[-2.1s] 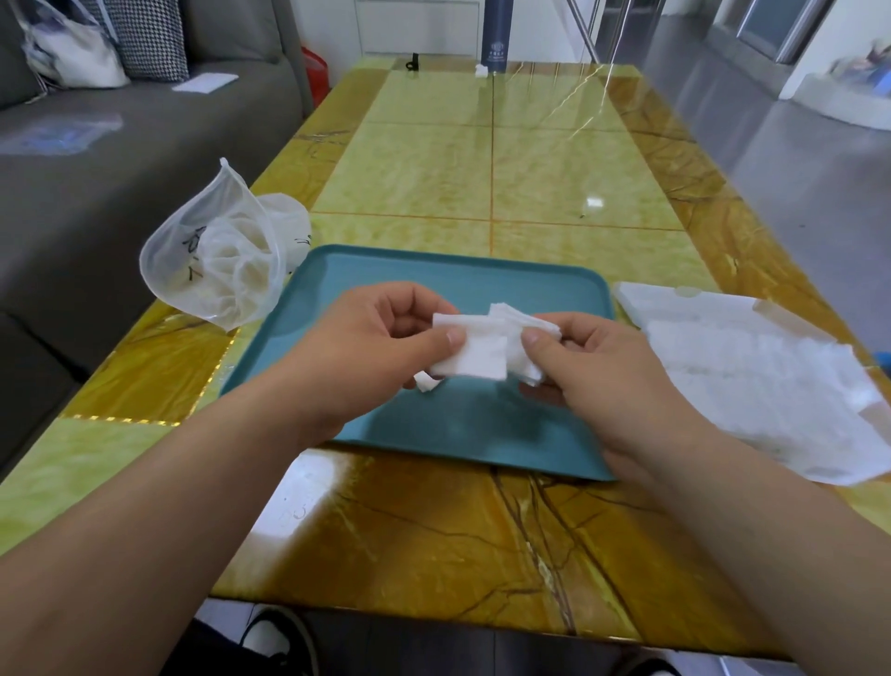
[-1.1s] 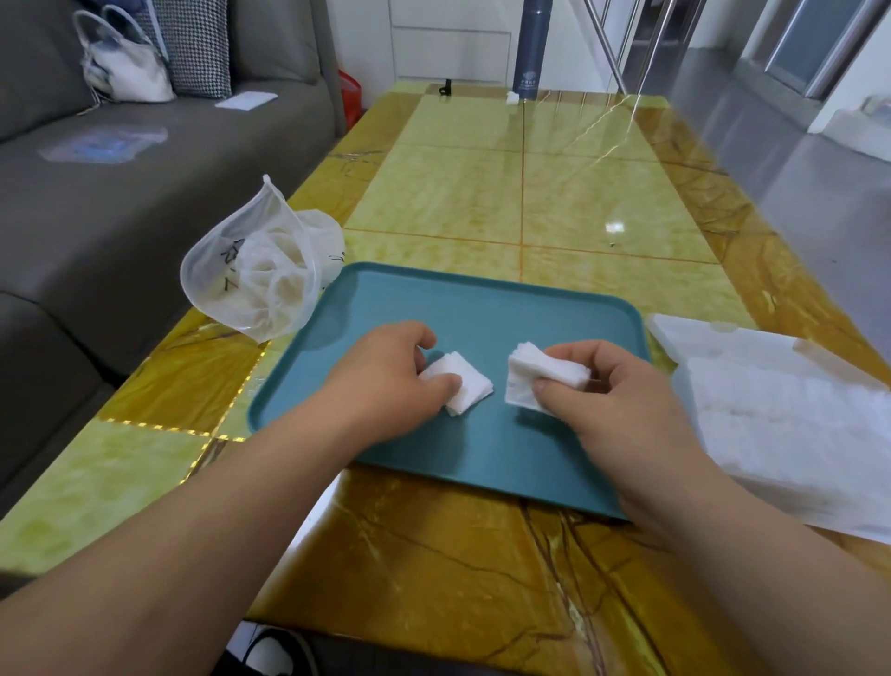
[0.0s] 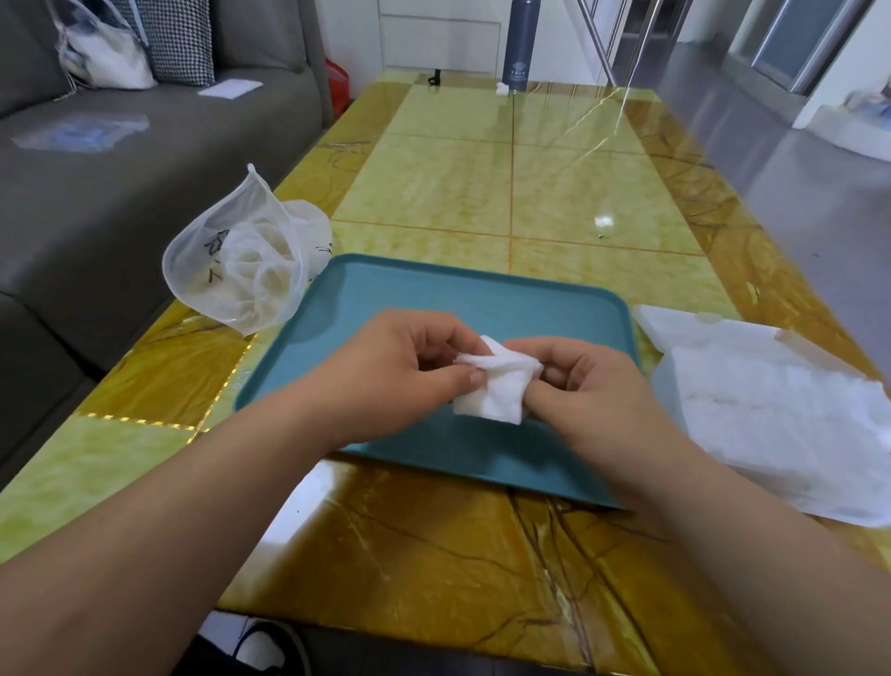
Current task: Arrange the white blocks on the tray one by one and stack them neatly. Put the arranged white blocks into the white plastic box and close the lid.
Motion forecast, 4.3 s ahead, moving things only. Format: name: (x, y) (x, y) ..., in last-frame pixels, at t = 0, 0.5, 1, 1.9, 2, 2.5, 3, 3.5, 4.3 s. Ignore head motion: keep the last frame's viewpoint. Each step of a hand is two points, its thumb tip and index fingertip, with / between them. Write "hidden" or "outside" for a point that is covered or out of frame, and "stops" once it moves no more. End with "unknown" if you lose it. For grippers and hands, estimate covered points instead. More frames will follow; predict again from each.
stack of white cotton pads: (512, 374) (508, 383) (505, 384) (493, 381) (497, 378) (531, 372) (707, 376) outside outside
left hand: (477, 373)/(487, 365) (477, 383)/(478, 374) (487, 398)/(478, 351) (498, 404)/(483, 396) (491, 391)/(474, 396) (537, 426)/(513, 319) (729, 427)/(688, 388) outside (876, 497)/(886, 493)
right hand: (520, 386)/(498, 357) (513, 368)/(491, 365) (509, 407)/(500, 377) (517, 361)/(501, 329) (507, 364)/(501, 330) (525, 367)/(525, 367) (695, 383)/(681, 407) outside outside

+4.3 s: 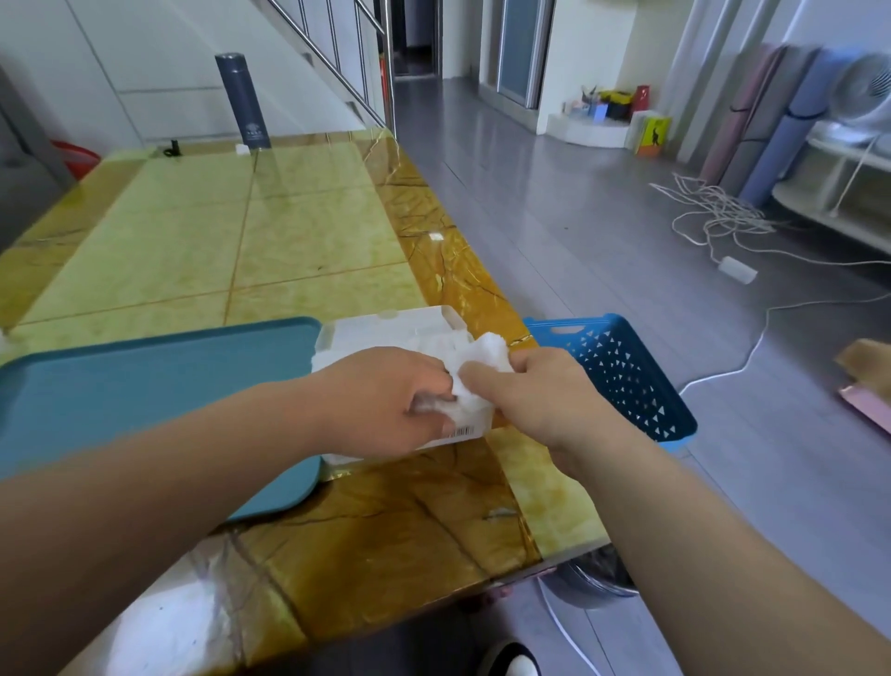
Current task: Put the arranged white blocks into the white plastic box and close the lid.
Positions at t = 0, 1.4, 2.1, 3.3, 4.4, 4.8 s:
white plastic box with lid: (406, 376) (392, 389) (393, 365) (385, 355) (353, 340) (353, 340)
left hand: (454, 418)/(428, 416) (309, 341)/(301, 331) (316, 337)/(312, 314) (347, 414)/(297, 347) outside outside
right hand: (464, 371)/(495, 402) (449, 344)/(463, 351) (460, 344)/(491, 286) (350, 397)/(339, 330) outside/(29, 379) outside

